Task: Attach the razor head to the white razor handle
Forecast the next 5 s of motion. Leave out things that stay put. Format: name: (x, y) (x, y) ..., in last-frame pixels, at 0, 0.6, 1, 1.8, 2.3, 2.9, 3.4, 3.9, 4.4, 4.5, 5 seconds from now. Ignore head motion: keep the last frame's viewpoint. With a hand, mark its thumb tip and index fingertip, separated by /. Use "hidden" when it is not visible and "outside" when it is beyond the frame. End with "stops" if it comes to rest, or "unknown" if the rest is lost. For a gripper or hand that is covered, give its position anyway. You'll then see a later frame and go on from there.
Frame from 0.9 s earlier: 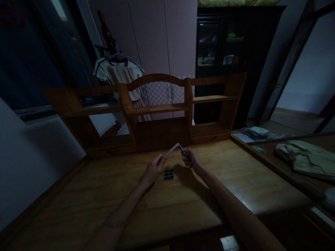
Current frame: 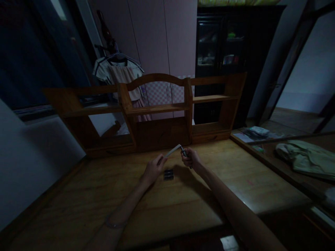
right hand: (185, 151)/(184, 154) (185, 151)/(184, 154) (188, 152)/(189, 155) (185, 155)/(189, 159) (184, 154)/(189, 160) (185, 156)/(189, 161) (185, 156)/(189, 161) (184, 157)/(189, 162) (184, 158)/(188, 162) (184, 157)/(188, 161) (186, 151)/(188, 156)

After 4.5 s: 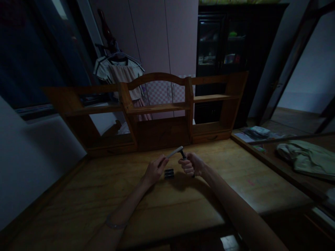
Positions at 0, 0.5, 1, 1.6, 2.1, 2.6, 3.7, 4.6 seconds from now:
white toothbrush: (172, 154) (166, 149) (169, 152) (170, 154) (160, 152) (159, 149) stops
silver and black razor handle: (185, 158) (187, 152) (186, 150) (187, 150) (184, 152) (185, 152) (182, 154) (174, 160)
dark razor head cartridge: (169, 170) (169, 170) (169, 170) (169, 170) (169, 170) (169, 170) (170, 168) (168, 158)
left hand: (167, 160)/(168, 163) (163, 156)/(163, 161) (166, 158)/(165, 163) (167, 159)/(168, 163) (159, 158)/(161, 160) (169, 166)/(170, 165) (169, 170)/(169, 169) (166, 158)/(166, 160)
right hand: (184, 157)/(189, 161) (186, 150)/(189, 155) (189, 150)/(187, 154) (189, 150)/(186, 154) (188, 151)/(186, 156) (188, 151)/(186, 157) (186, 153)/(183, 158) (173, 159)/(176, 165)

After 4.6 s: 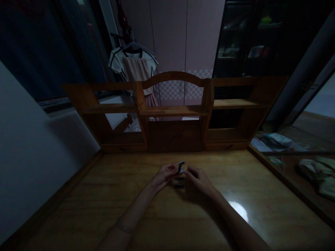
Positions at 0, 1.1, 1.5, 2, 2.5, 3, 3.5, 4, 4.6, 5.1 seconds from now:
left hand: (178, 170)/(178, 170) (177, 171)/(179, 165) (178, 170)/(180, 164) (178, 171)/(180, 164) (178, 171)/(179, 165) (178, 172)/(180, 166) stops
right hand: (186, 172)/(188, 178) (186, 171)/(190, 179) (187, 169)/(189, 177) (185, 171)/(190, 179) (185, 171)/(187, 179) (185, 172)/(188, 181) (185, 176)/(188, 184) (187, 170)/(188, 179) (191, 165)/(190, 172) (192, 165)/(191, 173)

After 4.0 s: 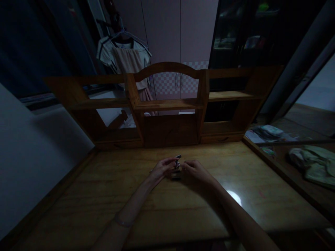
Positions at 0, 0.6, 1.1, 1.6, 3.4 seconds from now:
silver and black razor handle: (183, 167) (185, 166) (185, 166) (184, 164) (261, 160)
dark razor head cartridge: (176, 164) (178, 166) (178, 166) (176, 161) (253, 154)
left hand: (176, 164)/(177, 159) (177, 166)/(178, 161) (177, 166)/(177, 161) (174, 160)/(175, 157) (247, 180)/(242, 170)
right hand: (184, 163)/(185, 172) (187, 158)/(187, 165) (188, 158)/(188, 166) (189, 158)/(186, 164) (263, 165)/(261, 166)

